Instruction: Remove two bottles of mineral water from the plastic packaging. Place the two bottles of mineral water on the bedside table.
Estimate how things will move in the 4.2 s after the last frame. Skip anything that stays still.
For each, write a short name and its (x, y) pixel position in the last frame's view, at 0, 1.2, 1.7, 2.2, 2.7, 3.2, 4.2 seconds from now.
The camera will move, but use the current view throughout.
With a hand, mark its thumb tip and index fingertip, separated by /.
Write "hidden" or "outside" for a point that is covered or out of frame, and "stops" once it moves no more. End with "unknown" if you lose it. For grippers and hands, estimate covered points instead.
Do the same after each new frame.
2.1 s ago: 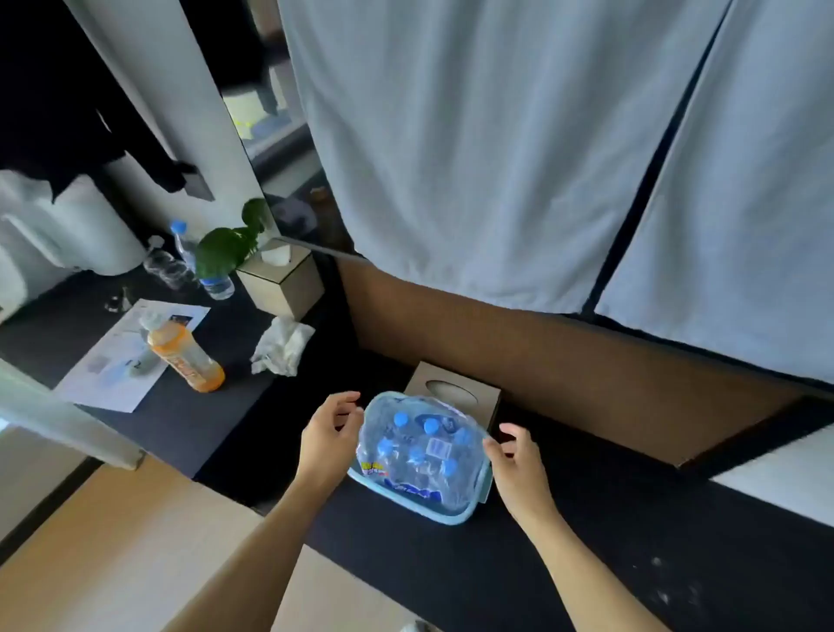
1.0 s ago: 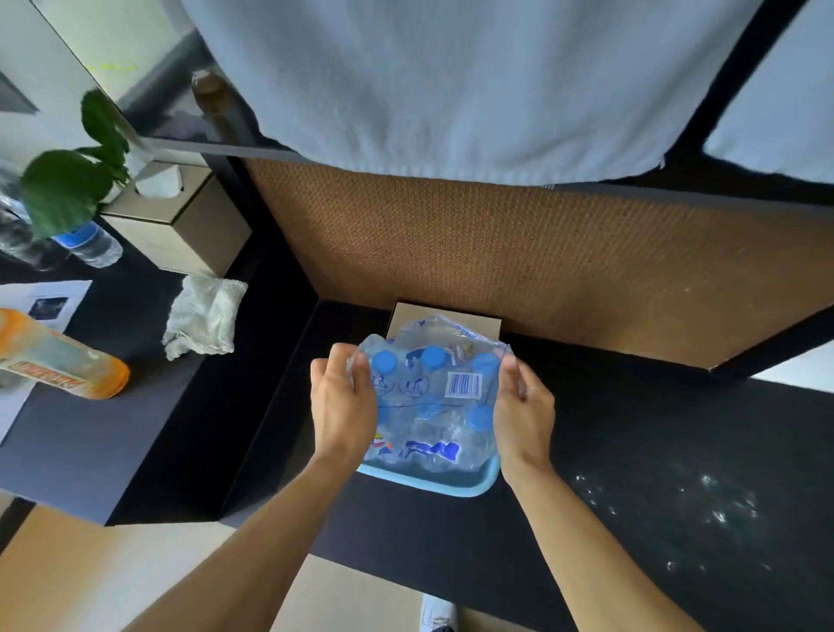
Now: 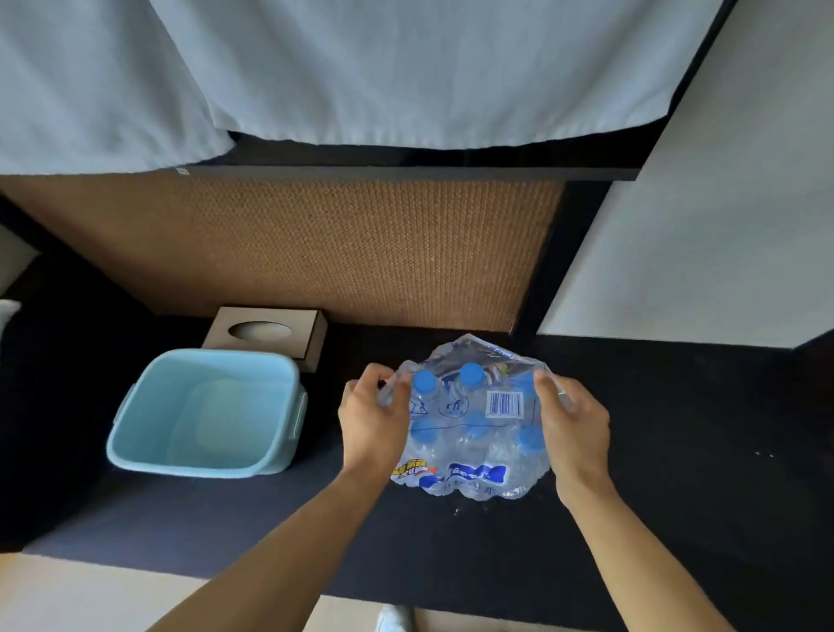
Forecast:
blue-capped water bottle: (422, 399) (429, 410) (431, 410) (444, 369) hidden hidden hidden
blue-capped water bottle: (468, 394) (471, 411) (471, 409) (498, 371) hidden hidden hidden
left hand: (405, 372)/(402, 389) (407, 375)/(394, 364) (438, 410)/(434, 384) (475, 358)/(461, 339) unknown
right hand: (539, 368)/(533, 373) (529, 381)/(550, 363) (465, 407)/(482, 394) (487, 353)/(500, 345) unknown

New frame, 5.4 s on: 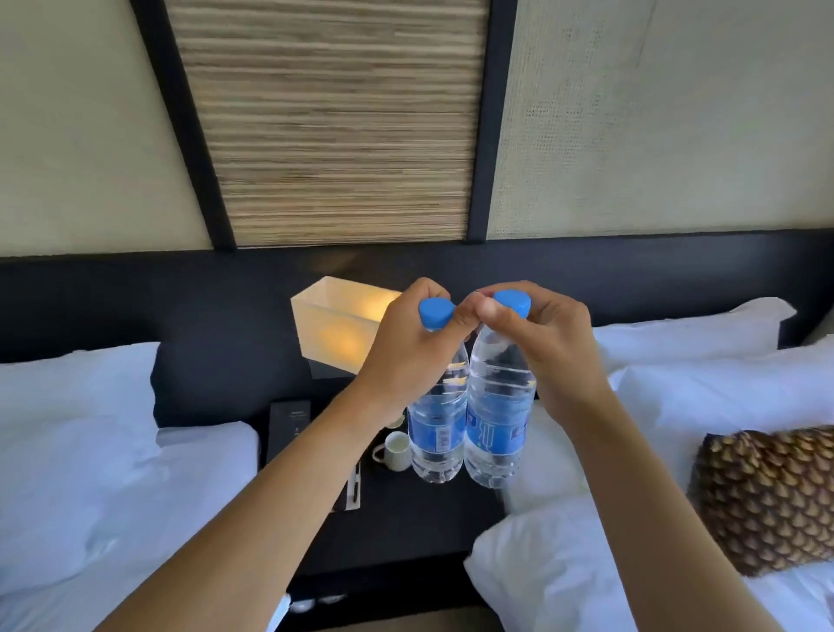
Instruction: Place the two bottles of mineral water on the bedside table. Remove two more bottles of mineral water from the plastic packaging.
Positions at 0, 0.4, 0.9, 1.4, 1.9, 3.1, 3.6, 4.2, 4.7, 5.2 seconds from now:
blue-capped water bottle: (438, 395) (441, 407) (429, 430) (431, 415) (430, 415) (431, 414) (430, 415) (430, 413) (437, 399) hidden
blue-capped water bottle: (499, 394) (467, 403) (446, 421) (447, 408) (446, 409) (446, 407) (446, 406) (446, 405) hidden hidden
left hand: (481, 295)/(447, 321) (460, 364)/(447, 370) (440, 393)/(430, 398) (440, 379)/(432, 383) (440, 387)/(425, 381) (435, 399)/(432, 385) (433, 399)/(432, 386) (432, 398)/(429, 382) (475, 384)/(475, 378) (693, 165)/(688, 167)
right hand: (479, 296)/(477, 296) (458, 362)/(457, 362) (440, 394)/(439, 392) (443, 378)/(441, 377) (440, 389)/(443, 374) (445, 387)/(444, 377) (448, 386)/(444, 378) (448, 385)/(445, 376) (489, 374)/(486, 371) (705, 174)/(715, 167)

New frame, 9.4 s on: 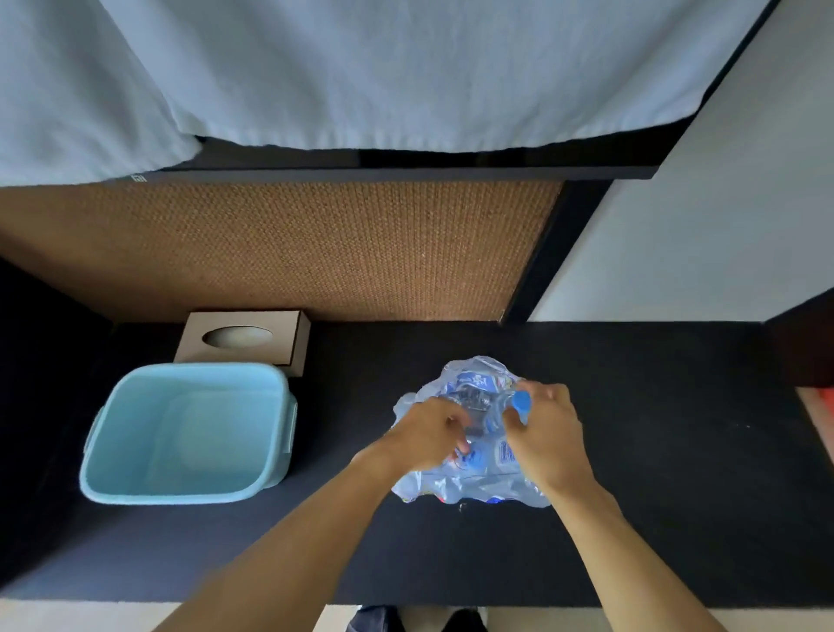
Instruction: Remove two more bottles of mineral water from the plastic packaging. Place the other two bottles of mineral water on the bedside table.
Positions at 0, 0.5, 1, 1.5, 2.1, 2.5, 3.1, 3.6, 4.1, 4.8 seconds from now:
blue-capped water bottle: (470, 465) (471, 461) (466, 432) outside hidden hidden hidden hidden hidden hidden
blue-capped water bottle: (512, 416) (511, 417) (513, 405) outside hidden hidden hidden hidden hidden hidden
left hand: (447, 432)/(470, 441) (475, 478)/(489, 443) (486, 425)/(485, 403) outside unknown
right hand: (509, 409)/(517, 384) (501, 418)/(519, 392) (510, 385)/(533, 372) outside unknown

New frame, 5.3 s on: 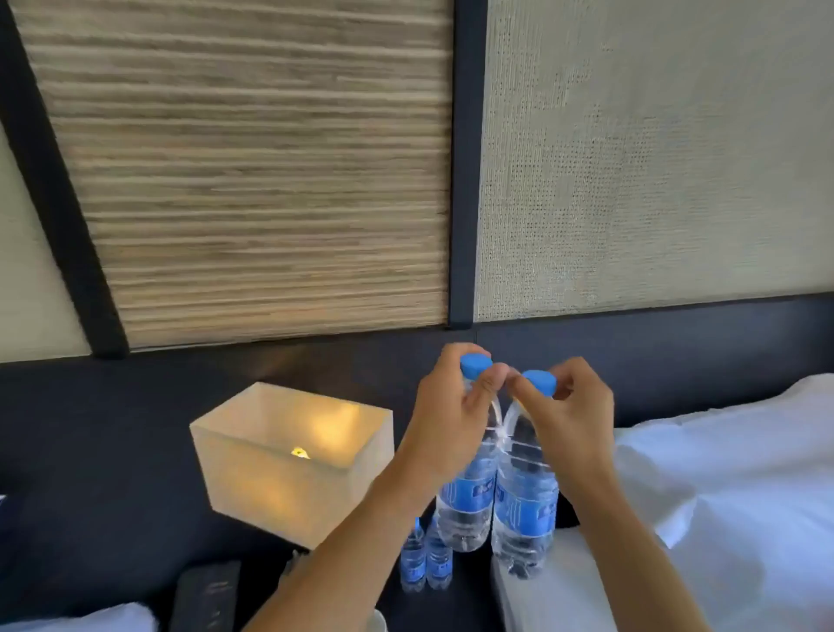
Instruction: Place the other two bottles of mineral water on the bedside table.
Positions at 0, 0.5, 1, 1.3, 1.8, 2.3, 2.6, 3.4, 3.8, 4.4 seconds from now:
blue-capped water bottle: (469, 460) (436, 587) (420, 594) (420, 594) (418, 597) (416, 594) (416, 590) (416, 588) (415, 593) (414, 585)
blue-capped water bottle: (528, 478) (467, 573) (446, 585) (448, 588) (446, 584) stops
left hand: (499, 362)/(492, 360) (451, 536)/(446, 527) (423, 542)/(427, 538) (425, 540)/(427, 538) (432, 560)/(423, 546) (424, 560)/(417, 536) (422, 562)/(413, 534) (422, 561)/(409, 535) (431, 574)/(412, 541) (419, 566)/(411, 539)
right hand: (506, 371)/(547, 394) (452, 510)/(474, 519) (433, 528)/(454, 543) (434, 536)/(454, 543) (433, 535)/(452, 540) (433, 539)/(448, 540) (433, 540)/(445, 540) (435, 541)/(446, 541) (436, 543)/(440, 540) (442, 541)/(441, 529)

